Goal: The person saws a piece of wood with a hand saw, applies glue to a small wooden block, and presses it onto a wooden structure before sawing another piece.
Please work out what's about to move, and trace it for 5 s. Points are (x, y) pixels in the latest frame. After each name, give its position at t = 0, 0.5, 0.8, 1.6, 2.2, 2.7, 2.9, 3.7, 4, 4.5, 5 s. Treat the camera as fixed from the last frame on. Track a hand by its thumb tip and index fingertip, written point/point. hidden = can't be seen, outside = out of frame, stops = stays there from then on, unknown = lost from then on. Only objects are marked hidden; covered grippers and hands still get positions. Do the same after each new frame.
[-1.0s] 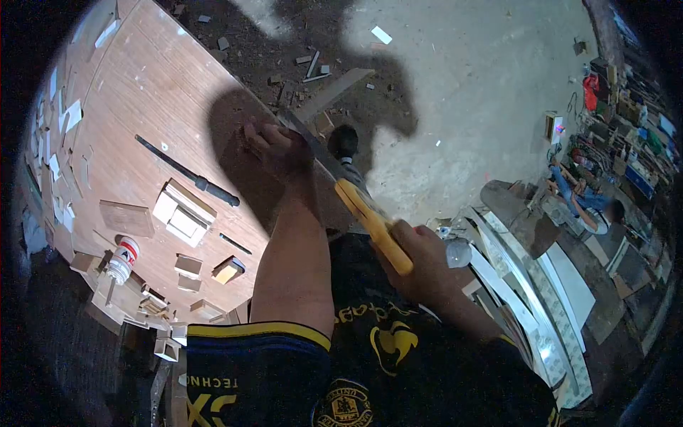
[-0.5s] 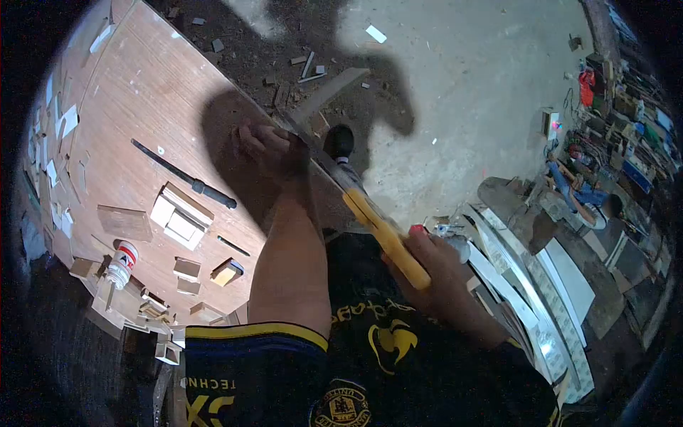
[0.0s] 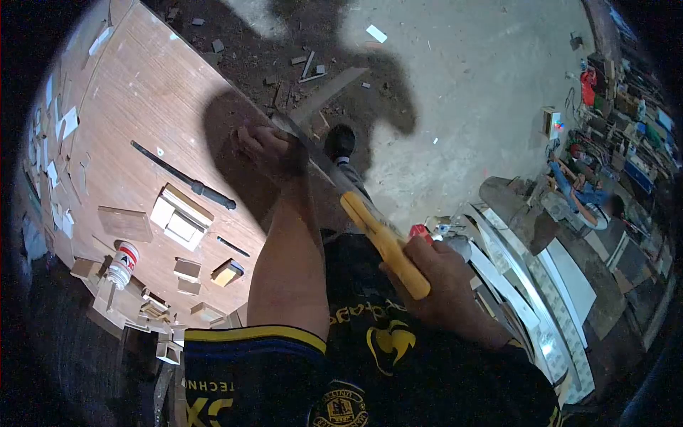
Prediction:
hand saw with yellow handle: (356, 206) (354, 202) (351, 197) (353, 199) (351, 190) (353, 194) (357, 202) (359, 200) (353, 192) (351, 193) (364, 203)
right hand: (383, 259)/(396, 247) (381, 258)/(391, 238) (375, 251)/(388, 239) (380, 245)/(392, 233) (383, 252)/(396, 239) (383, 250)/(391, 234) (388, 258)/(396, 240) (387, 251)/(398, 235) (388, 253)/(394, 234) (384, 252)/(391, 231) (395, 263)/(401, 240)

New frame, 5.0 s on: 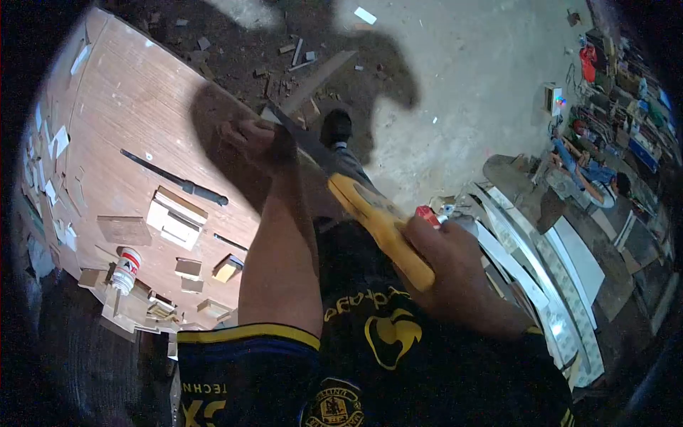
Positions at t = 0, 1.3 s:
hand saw with yellow handle: (348, 191) (375, 187)
right hand: (386, 253)/(389, 229) (408, 228)/(412, 214)

